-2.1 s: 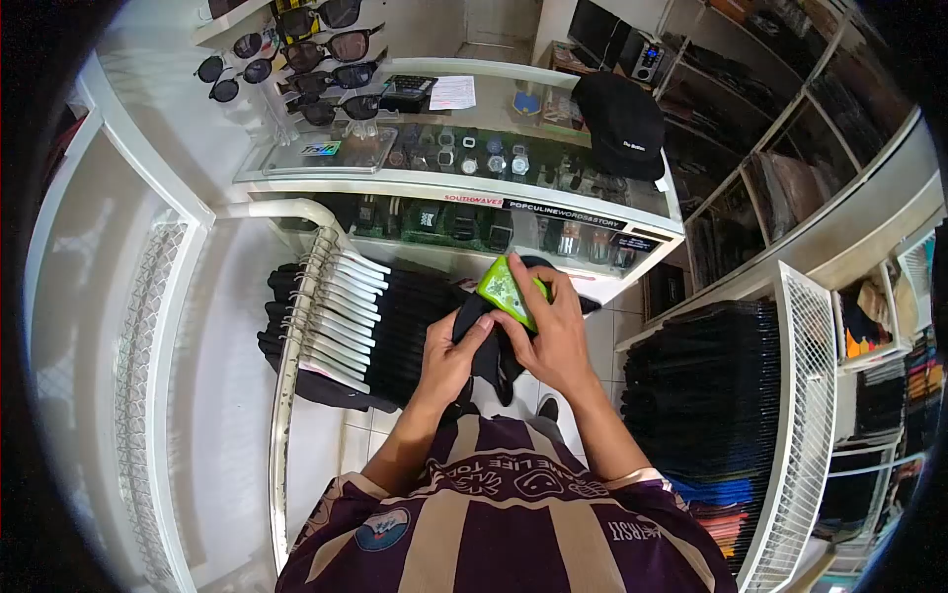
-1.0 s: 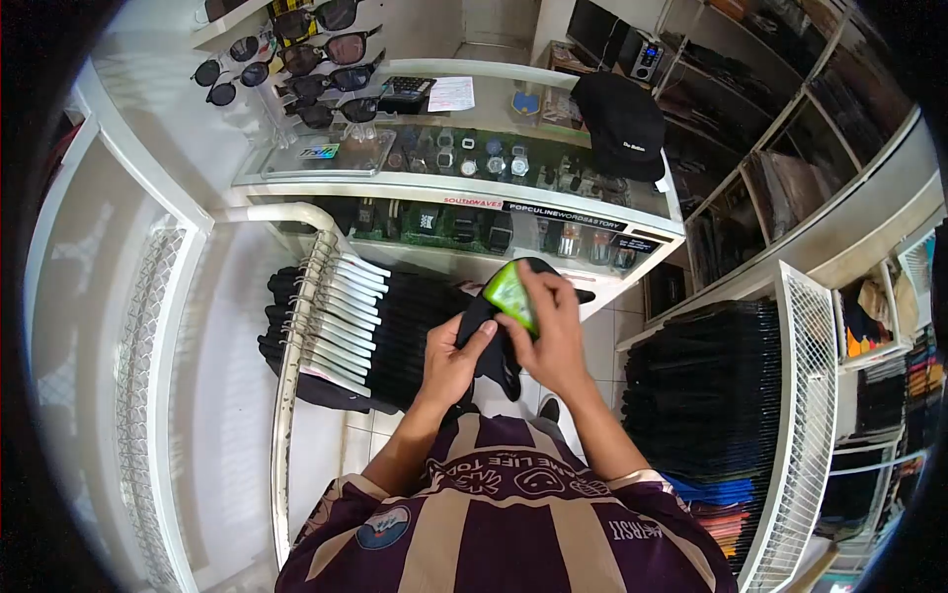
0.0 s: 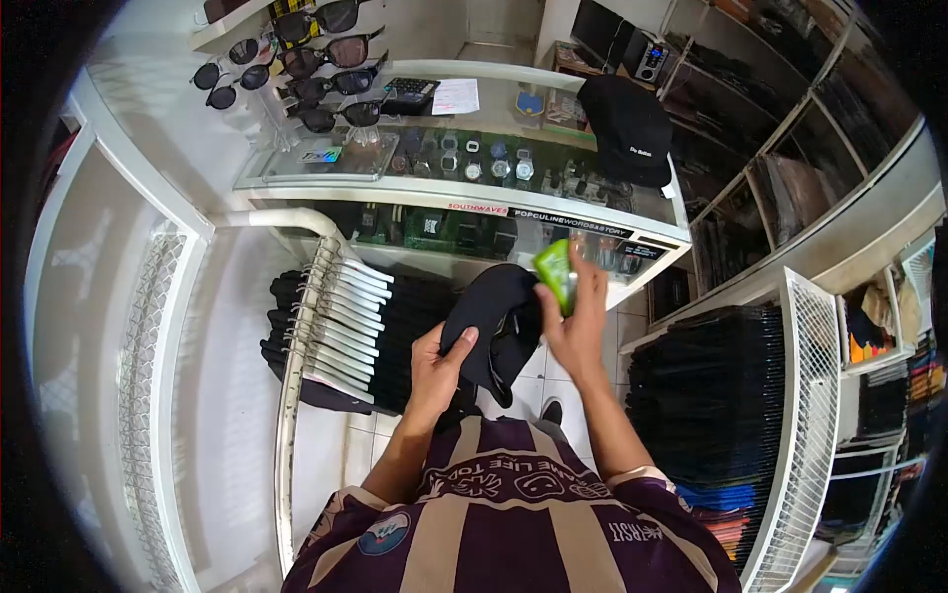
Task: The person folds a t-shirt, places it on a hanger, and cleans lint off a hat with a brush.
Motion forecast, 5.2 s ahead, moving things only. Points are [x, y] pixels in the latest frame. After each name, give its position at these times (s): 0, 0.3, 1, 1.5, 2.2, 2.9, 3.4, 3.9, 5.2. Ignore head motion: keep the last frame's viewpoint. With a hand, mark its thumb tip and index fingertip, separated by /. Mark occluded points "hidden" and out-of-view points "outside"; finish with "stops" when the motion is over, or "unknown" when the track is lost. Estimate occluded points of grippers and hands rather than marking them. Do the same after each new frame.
black cap with hang tag: [495, 323] [496, 326] [491, 338] [497, 339] [525, 332] [540, 365] [533, 362] [509, 350] [506, 343]
green lint brush: [557, 274] [559, 271] [532, 279] [550, 273] [633, 288] [556, 290] [525, 303] [548, 290] [548, 288]
left hand: [473, 328]/[478, 324] [477, 334]/[482, 327] [478, 342]/[484, 336] [477, 342]/[481, 332] [465, 332]/[476, 310] [516, 339]/[497, 337] [501, 328]/[495, 331] [492, 328]/[486, 330] [489, 337]/[489, 324]
right hand: [545, 287]/[579, 244] [538, 288]/[567, 247] [523, 296]/[547, 250] [540, 290]/[568, 245] [595, 303]/[641, 254] [534, 319]/[551, 259] [516, 329]/[547, 281] [534, 309]/[569, 270] [530, 297]/[565, 273]

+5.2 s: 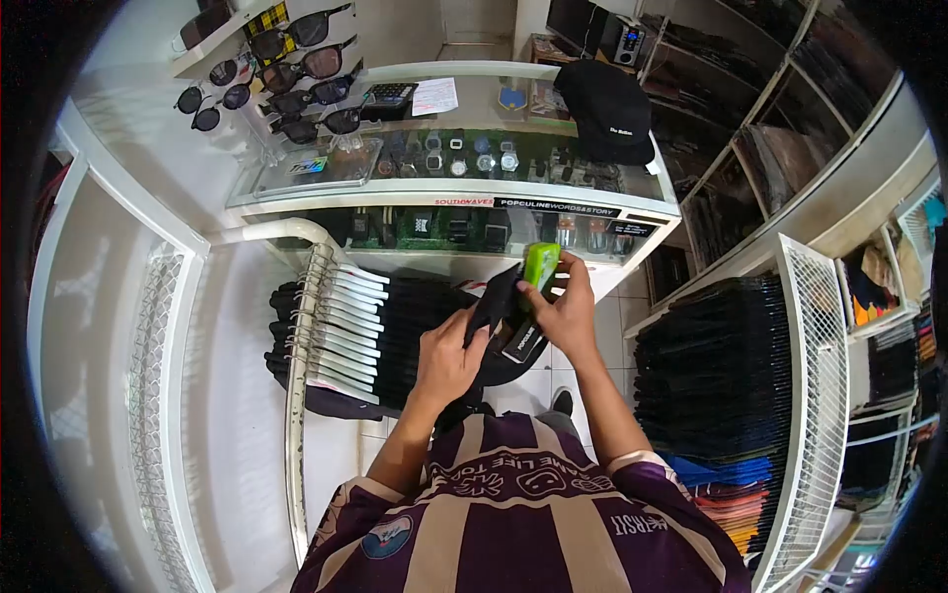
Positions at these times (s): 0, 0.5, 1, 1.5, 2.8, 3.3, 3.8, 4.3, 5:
green lint brush: [539, 273] [526, 282] [521, 275] [540, 263] [517, 263] [476, 293] [517, 259] [494, 278] [508, 276]
left hand: [483, 325]/[483, 313] [476, 322]/[473, 304] [473, 317]/[471, 303] [471, 318]/[465, 299] [483, 344]/[493, 291] [469, 339]/[470, 284] [484, 345]/[488, 289] [475, 335]/[477, 281] [482, 345]/[489, 290]
right hand: [522, 283]/[555, 256] [507, 296]/[544, 265] [502, 290]/[536, 259] [522, 273]/[561, 246] [504, 285]/[535, 238] [477, 320]/[494, 261] [510, 282]/[539, 231] [487, 306]/[513, 251] [501, 301]/[530, 248]

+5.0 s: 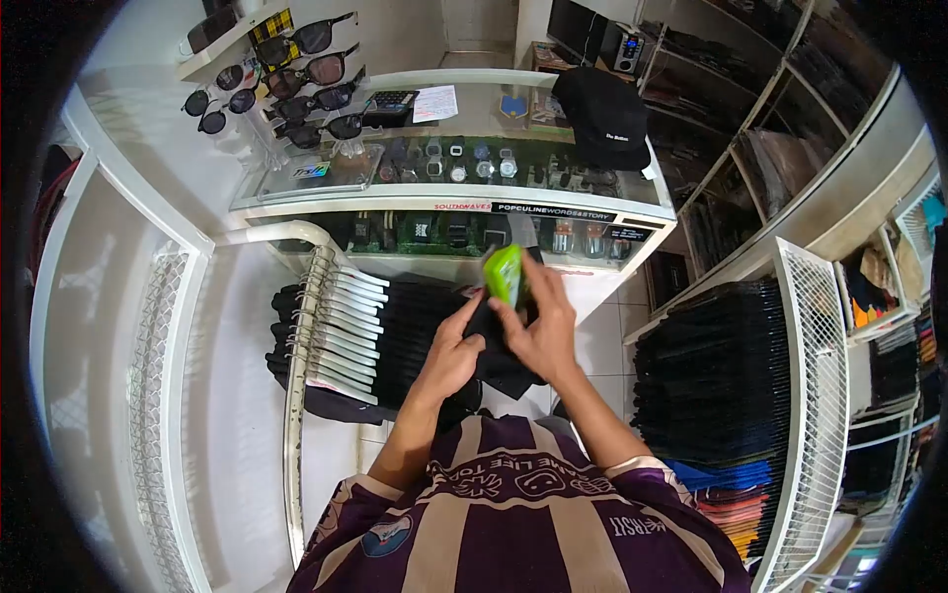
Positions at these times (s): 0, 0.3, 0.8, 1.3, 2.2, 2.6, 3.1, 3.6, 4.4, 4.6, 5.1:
black cap with hang tag: [501, 335] [506, 343] [502, 336] [554, 367] [620, 432] [610, 443] [585, 396] [523, 342] [500, 341] [496, 329] [500, 332]
green lint brush: [504, 277] [523, 266] [500, 310] [580, 324] [647, 369] [635, 399] [607, 334] [548, 291] [492, 287] [520, 270] [513, 272]
left hand: [479, 345]/[486, 292] [481, 349]/[493, 297] [475, 344]/[487, 296] [532, 373]/[539, 326] [593, 435]/[609, 381] [583, 440]/[593, 387] [556, 399]/[564, 355] [493, 344]/[500, 301] [470, 331]/[472, 292] [468, 329]/[471, 294] [466, 307]/[471, 291]
right hand: [497, 302]/[525, 250] [512, 290]/[545, 243] [499, 327]/[519, 280] [572, 339]/[587, 299] [633, 388]/[663, 347] [622, 421]/[652, 372] [591, 352]/[622, 312] [533, 308]/[564, 269] [480, 306]/[506, 261] [505, 281]/[536, 256] [507, 275]/[529, 256]

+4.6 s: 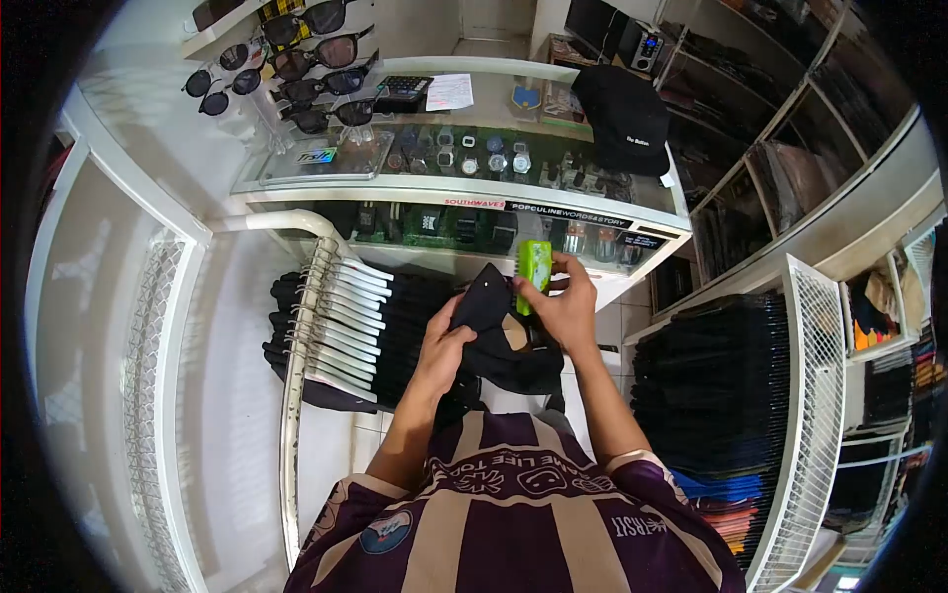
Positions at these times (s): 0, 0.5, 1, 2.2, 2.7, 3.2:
black cap with hang tag: [504, 334] [507, 338] [499, 330] [507, 331] [491, 317] [487, 317]
green lint brush: [532, 274] [525, 276] [538, 296] [495, 294] [544, 262] [504, 286]
left hand: [474, 332]/[479, 296] [474, 311]/[479, 293] [463, 305]/[472, 290] [488, 332]/[492, 313] [475, 331]/[478, 302] [473, 324]/[476, 298]
right hand: [516, 285]/[548, 260] [519, 281]/[542, 260] [528, 300]/[545, 278] [491, 325]/[499, 268] [532, 281]/[554, 243] [495, 308]/[512, 260]

